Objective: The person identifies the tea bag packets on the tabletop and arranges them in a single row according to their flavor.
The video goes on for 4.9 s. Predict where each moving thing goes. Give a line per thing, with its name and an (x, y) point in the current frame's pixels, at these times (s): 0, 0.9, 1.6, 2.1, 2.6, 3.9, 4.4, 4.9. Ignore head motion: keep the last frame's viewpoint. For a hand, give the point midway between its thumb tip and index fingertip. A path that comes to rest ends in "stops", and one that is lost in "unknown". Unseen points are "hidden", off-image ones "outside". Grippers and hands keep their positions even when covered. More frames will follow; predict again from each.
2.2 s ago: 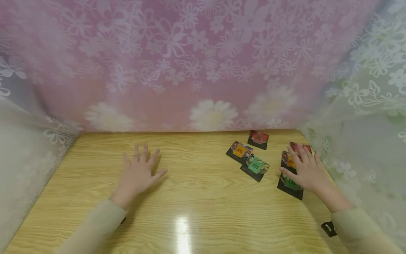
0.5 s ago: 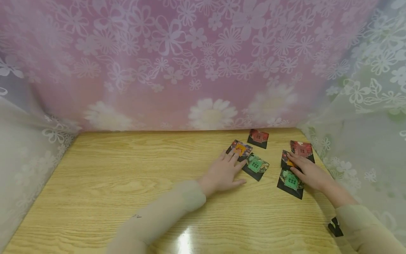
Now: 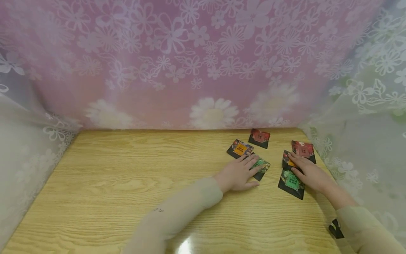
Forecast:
green tea bag packet: (257, 167) hidden (228, 173) (198, 165) (168, 158) hidden (126, 156) (125, 156)

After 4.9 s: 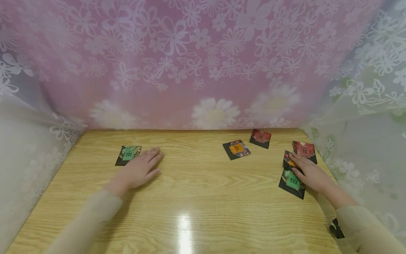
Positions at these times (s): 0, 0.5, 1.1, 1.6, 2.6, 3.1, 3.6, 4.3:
green tea bag packet: (292, 183) (292, 183) (292, 183) (292, 183) (286, 181) (267, 180) (236, 176) (194, 164)
left hand: (167, 161) (206, 163) (258, 178) (287, 188) (288, 199) (268, 198) (237, 193) (197, 181)

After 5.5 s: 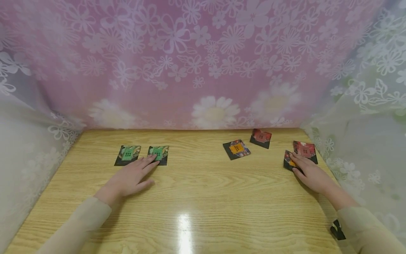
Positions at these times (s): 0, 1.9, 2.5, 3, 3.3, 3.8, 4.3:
orange and purple tea bag packet: (237, 150) (237, 150) (237, 150) (237, 149) (235, 150) (217, 151) (202, 155)
left hand: (162, 169) (202, 154) (234, 151) (245, 150) (244, 153) (225, 152) (211, 156)

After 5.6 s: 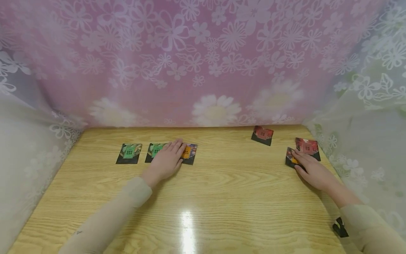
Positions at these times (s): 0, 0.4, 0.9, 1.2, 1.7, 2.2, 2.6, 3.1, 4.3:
orange and purple tea bag packet: (296, 159) (296, 159) (296, 159) (293, 159) (288, 160) (266, 156) (248, 154) (230, 153) (213, 152)

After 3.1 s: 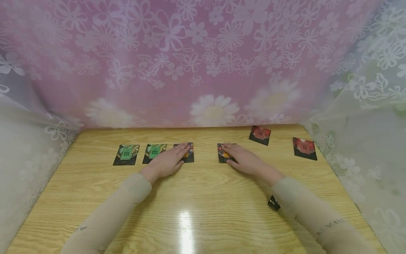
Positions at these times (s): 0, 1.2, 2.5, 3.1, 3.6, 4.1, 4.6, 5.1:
orange and purple tea bag packet: (228, 153) (211, 153) stops
red tea bag packet: (259, 135) (259, 135) (260, 135) (259, 136) (251, 142) (243, 148) (240, 151) (239, 151)
right hand: (228, 154) (211, 153) (256, 137) (257, 138) (250, 146) (243, 152) (239, 156) (240, 156)

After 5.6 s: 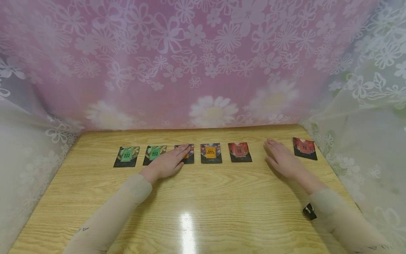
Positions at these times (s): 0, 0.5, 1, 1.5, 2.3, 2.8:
red tea bag packet: (304, 149) (304, 149) (304, 148) (290, 149) (268, 151) (266, 152)
right hand: (268, 150) (295, 148) (299, 148) (286, 149) (265, 153) (264, 153)

